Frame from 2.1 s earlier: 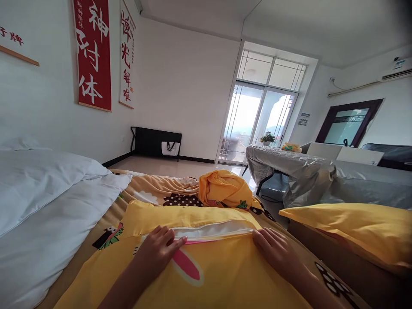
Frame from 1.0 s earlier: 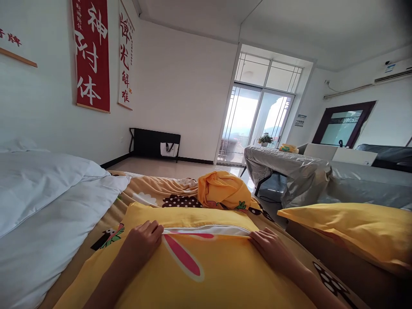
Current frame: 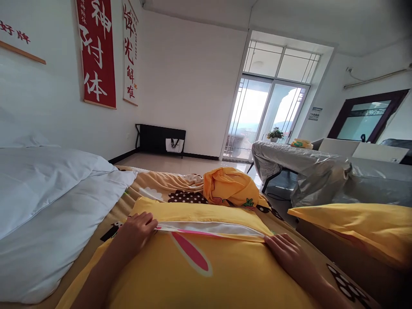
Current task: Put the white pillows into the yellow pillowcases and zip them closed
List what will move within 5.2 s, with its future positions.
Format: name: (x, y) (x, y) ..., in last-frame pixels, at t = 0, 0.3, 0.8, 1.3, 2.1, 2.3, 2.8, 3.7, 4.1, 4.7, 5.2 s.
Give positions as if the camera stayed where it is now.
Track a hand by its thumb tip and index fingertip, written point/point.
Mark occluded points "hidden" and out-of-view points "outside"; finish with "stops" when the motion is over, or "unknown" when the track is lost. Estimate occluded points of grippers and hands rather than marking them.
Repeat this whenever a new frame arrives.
pillow in yellow bunny pillowcase: (205, 257) (206, 258) (198, 254) (197, 253) (195, 255) (195, 256) (196, 255) (202, 266) (210, 269) (217, 274) (217, 278)
left hand: (147, 227)/(152, 233) (151, 236)/(152, 245) (149, 225)/(149, 228) (143, 235)/(139, 234) (142, 232)/(142, 237) (138, 233)/(139, 238) (159, 228)/(167, 228) (162, 229)/(163, 237) (165, 232)/(168, 237) (222, 240)/(223, 238) (234, 252)/(223, 246)
right hand: (272, 246)/(263, 241) (264, 252)/(255, 248) (180, 247)/(183, 252) (157, 235)/(155, 233) (151, 229)/(152, 232) (157, 229)/(156, 233) (172, 230)/(169, 233) (211, 234)/(209, 236) (225, 234)/(222, 237) (231, 241)/(223, 237) (259, 242)/(253, 243)

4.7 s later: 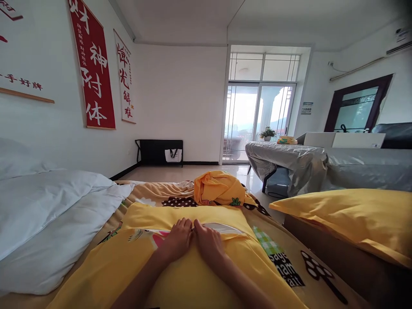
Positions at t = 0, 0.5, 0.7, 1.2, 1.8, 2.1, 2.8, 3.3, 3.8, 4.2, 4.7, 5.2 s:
pillow in yellow bunny pillowcase: (185, 259) (183, 261) (184, 261) (184, 261) (186, 265) (185, 265) (184, 265) (182, 266) (181, 266) (180, 268) (184, 272) (184, 274)
left hand: (191, 232)/(194, 231) (198, 239)/(191, 236) (199, 238)/(192, 235) (234, 233)/(228, 223) (234, 236)/(230, 232) (235, 239)/(232, 237) (200, 237)/(198, 238) (147, 220)/(140, 229) (136, 222)/(128, 230) (142, 232)/(133, 240) (144, 231)/(137, 241) (180, 209)/(178, 202)
right hand: (198, 231)/(194, 230) (222, 230)/(219, 232) (236, 231)/(233, 232) (240, 232)/(235, 232) (250, 233)/(248, 236) (251, 237)/(252, 241) (246, 233)/(241, 231) (237, 229)/(239, 233) (239, 221)/(240, 227) (233, 233)/(235, 243) (238, 233)/(239, 240) (193, 218)/(194, 208)

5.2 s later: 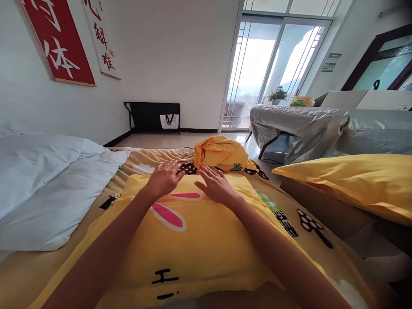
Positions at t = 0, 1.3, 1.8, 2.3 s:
pillow in yellow bunny pillowcase: (190, 233) (187, 231) (189, 226) (194, 213)
right hand: (197, 184)/(197, 174) (262, 184)/(260, 187) unknown

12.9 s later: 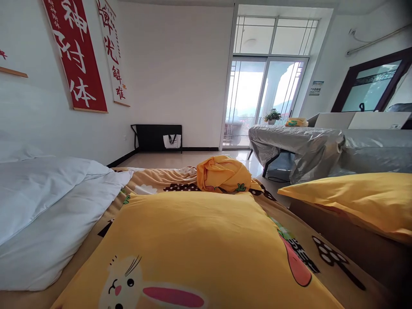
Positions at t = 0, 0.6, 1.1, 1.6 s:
pillow in yellow bunny pillowcase: (196, 249) (192, 253) (195, 260) (195, 259)

